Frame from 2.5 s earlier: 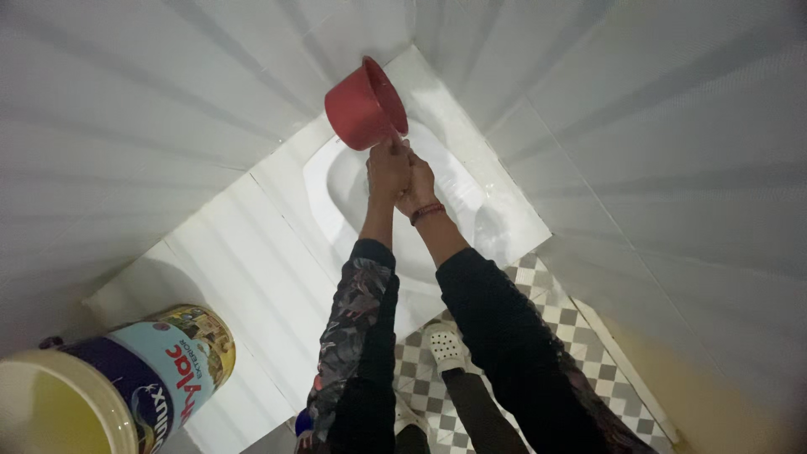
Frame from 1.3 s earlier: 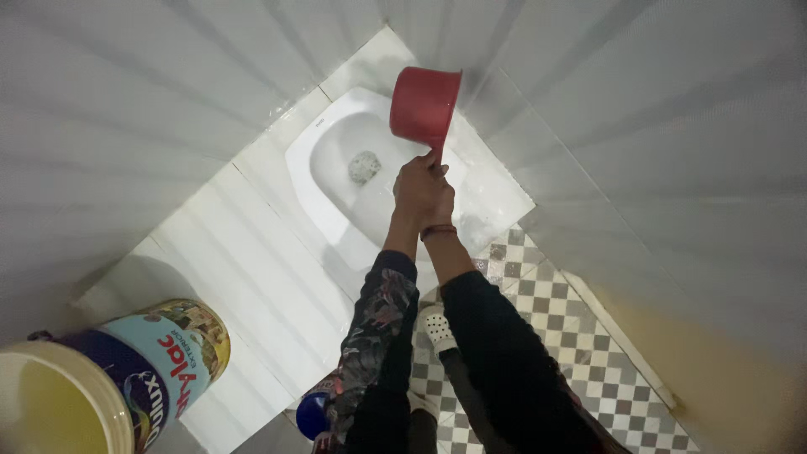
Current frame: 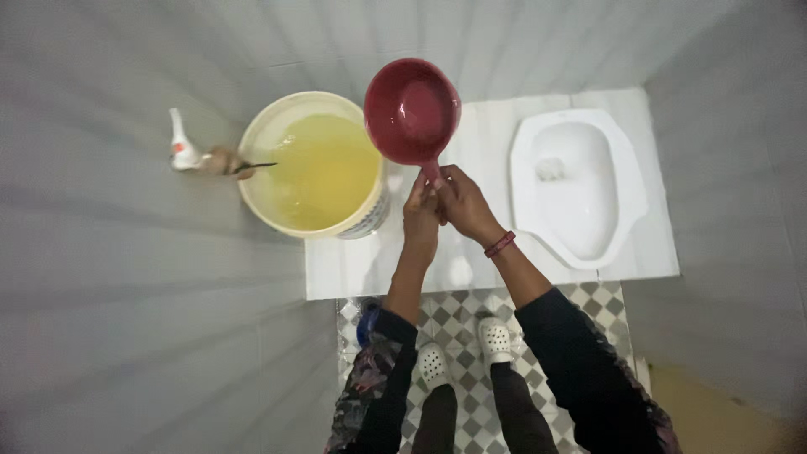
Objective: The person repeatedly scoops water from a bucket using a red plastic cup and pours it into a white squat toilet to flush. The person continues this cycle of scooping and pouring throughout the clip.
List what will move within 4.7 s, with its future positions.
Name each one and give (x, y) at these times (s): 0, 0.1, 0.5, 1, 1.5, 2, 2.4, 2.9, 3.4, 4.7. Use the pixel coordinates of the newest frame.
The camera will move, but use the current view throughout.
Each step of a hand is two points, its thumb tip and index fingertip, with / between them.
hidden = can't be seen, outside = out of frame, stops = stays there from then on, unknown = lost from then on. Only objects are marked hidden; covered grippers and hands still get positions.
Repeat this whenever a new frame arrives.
red plastic water scoop: (412, 112) (373, 121) (332, 144) (322, 157) (366, 126) (507, 141) (560, 146) (600, 153) (632, 149) (684, 385)
left hand: (433, 186)/(432, 166) (397, 191)/(399, 170) (347, 206)/(356, 195) (345, 192)/(354, 184) (411, 170)/(422, 157) (530, 200)/(537, 200) (570, 205)/(574, 200) (598, 209)/(595, 214) (625, 211)/(614, 212) (652, 429)/(653, 422)
right hand: (437, 178)/(431, 178) (403, 185)/(402, 178) (352, 187)/(357, 182) (355, 165)/(364, 180) (413, 169)/(411, 173) (546, 188)/(526, 211) (589, 195)/(566, 209) (595, 202)/(585, 208) (621, 208)/(602, 198) (656, 431)/(640, 417)

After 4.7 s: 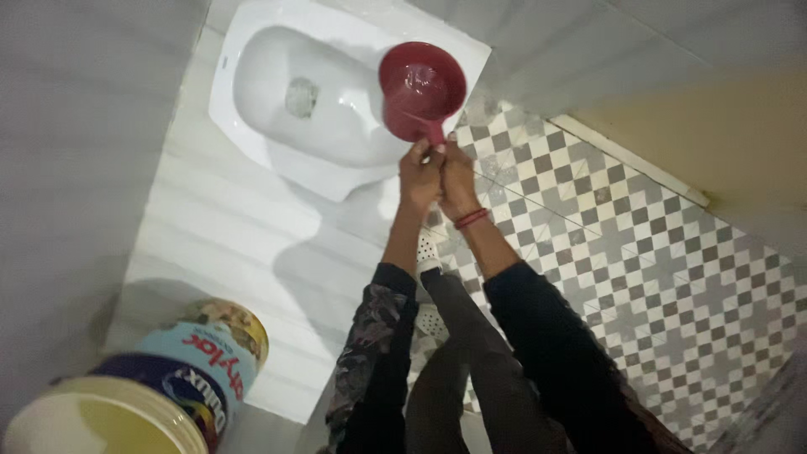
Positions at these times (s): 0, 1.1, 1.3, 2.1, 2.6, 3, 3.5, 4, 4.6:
red plastic water scoop: (421, 91) (481, 67) (476, 60) (439, 53) (314, 181) (195, 319) (198, 293) (230, 285) (223, 313)
left hand: (442, 145)/(443, 138) (491, 111)/(498, 105) (484, 111)/(488, 103) (458, 120)/(455, 103) (386, 220)/(382, 200) (284, 311)/(271, 292) (237, 286)/(226, 269) (240, 280)/(234, 264) (229, 292)/(230, 290)
right hand: (448, 142)/(432, 147) (492, 107)/(496, 104) (485, 107)/(492, 105) (462, 122)/(461, 111) (389, 226)/(380, 215) (282, 315)/(268, 309) (244, 276)/(241, 269) (256, 271)/(257, 258) (241, 294)/(240, 281)

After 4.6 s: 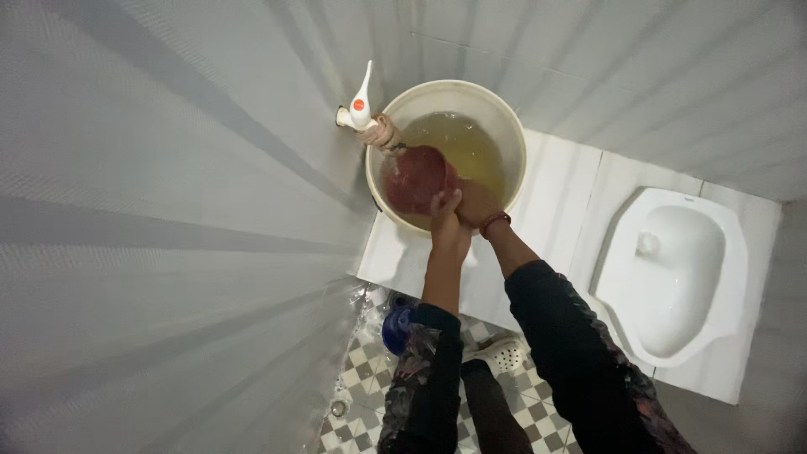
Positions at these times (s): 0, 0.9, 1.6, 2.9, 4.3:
red plastic water scoop: (420, 182) (471, 141) (697, 231) outside outside
left hand: (456, 191)/(445, 187) (509, 215)/(496, 193) (715, 339)/(693, 297) outside outside
right hand: (441, 198)/(447, 194) (488, 198)/(484, 213) (705, 301)/(676, 315) outside outside

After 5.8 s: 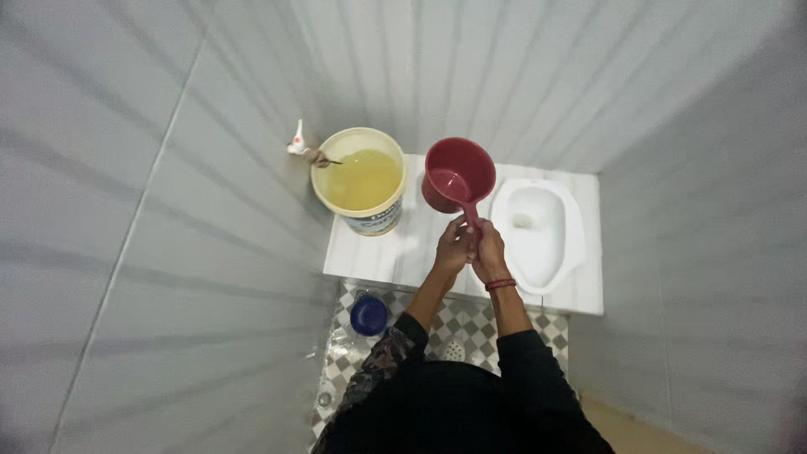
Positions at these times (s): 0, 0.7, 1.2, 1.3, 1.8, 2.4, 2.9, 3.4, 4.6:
red plastic water scoop: (458, 175) (388, 167) (368, 171) (366, 173) (358, 182) (357, 180) (366, 152) (433, 163) (661, 255)
left hand: (472, 229)/(471, 218) (402, 214)/(400, 200) (375, 206)/(385, 204) (372, 206)/(384, 202) (371, 200)/(382, 192) (372, 188)/(381, 188) (398, 180)/(387, 178) (462, 208)/(450, 197) (675, 301)/(666, 288)
right hand: (483, 223)/(471, 229) (402, 201)/(396, 206) (373, 201)/(373, 198) (374, 201)/(375, 200) (381, 208)/(381, 196) (385, 200)/(388, 197) (387, 180)/(389, 192) (444, 195)/(443, 216) (654, 291)/(651, 297)

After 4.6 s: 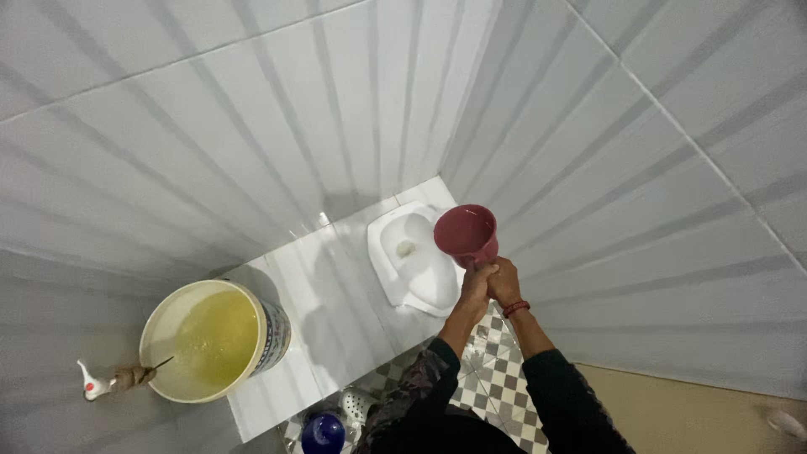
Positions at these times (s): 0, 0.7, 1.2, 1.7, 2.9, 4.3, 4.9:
red plastic water scoop: (467, 235) (485, 206) (492, 195) (492, 181) (470, 180) (226, 272) (181, 316)
left hand: (494, 267)/(485, 256) (497, 239)/(495, 230) (494, 233)/(496, 220) (488, 230)/(498, 213) (491, 235)/(478, 217) (269, 297)/(271, 284) (237, 325)/(224, 320)
right hand: (480, 264)/(482, 267) (488, 238)/(497, 242) (492, 233)/(498, 231) (485, 225)/(496, 226) (479, 226)/(482, 234) (276, 301)/(282, 296) (229, 327)/(238, 326)

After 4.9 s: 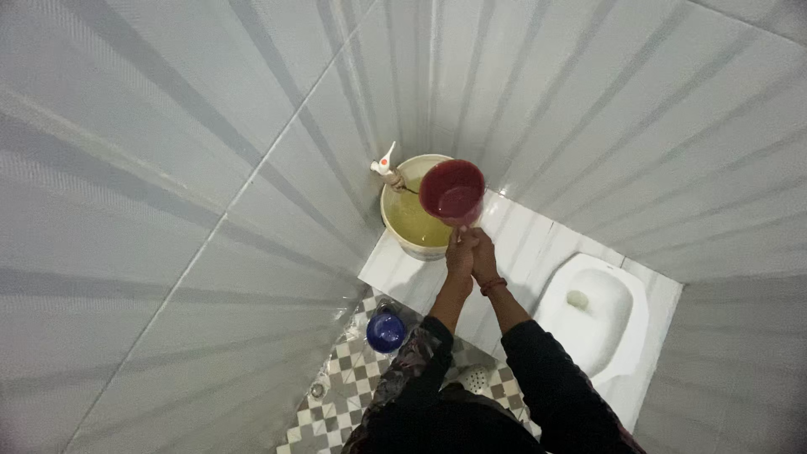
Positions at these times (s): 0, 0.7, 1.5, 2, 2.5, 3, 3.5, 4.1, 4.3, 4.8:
red plastic water scoop: (451, 193) (450, 211) (434, 222) (433, 221) (431, 206) (453, 201) (495, 212) (595, 254) (644, 286) (721, 361)
left hand: (475, 238)/(462, 224) (453, 236)/(456, 233) (443, 244)/(454, 244) (440, 235)/(448, 234) (443, 224)/(448, 225) (469, 239)/(470, 233) (510, 261)/(506, 250) (596, 313)/(592, 304) (638, 347)/(634, 336) (706, 423)/(705, 406)
right hand: (463, 233)/(463, 238) (450, 261)/(445, 238) (448, 260)/(447, 244) (443, 251)/(448, 251) (443, 227)/(444, 232) (468, 239)/(465, 240) (503, 250)/(493, 262) (590, 302)/(573, 304) (637, 327)/(614, 338) (704, 399)/(681, 409)

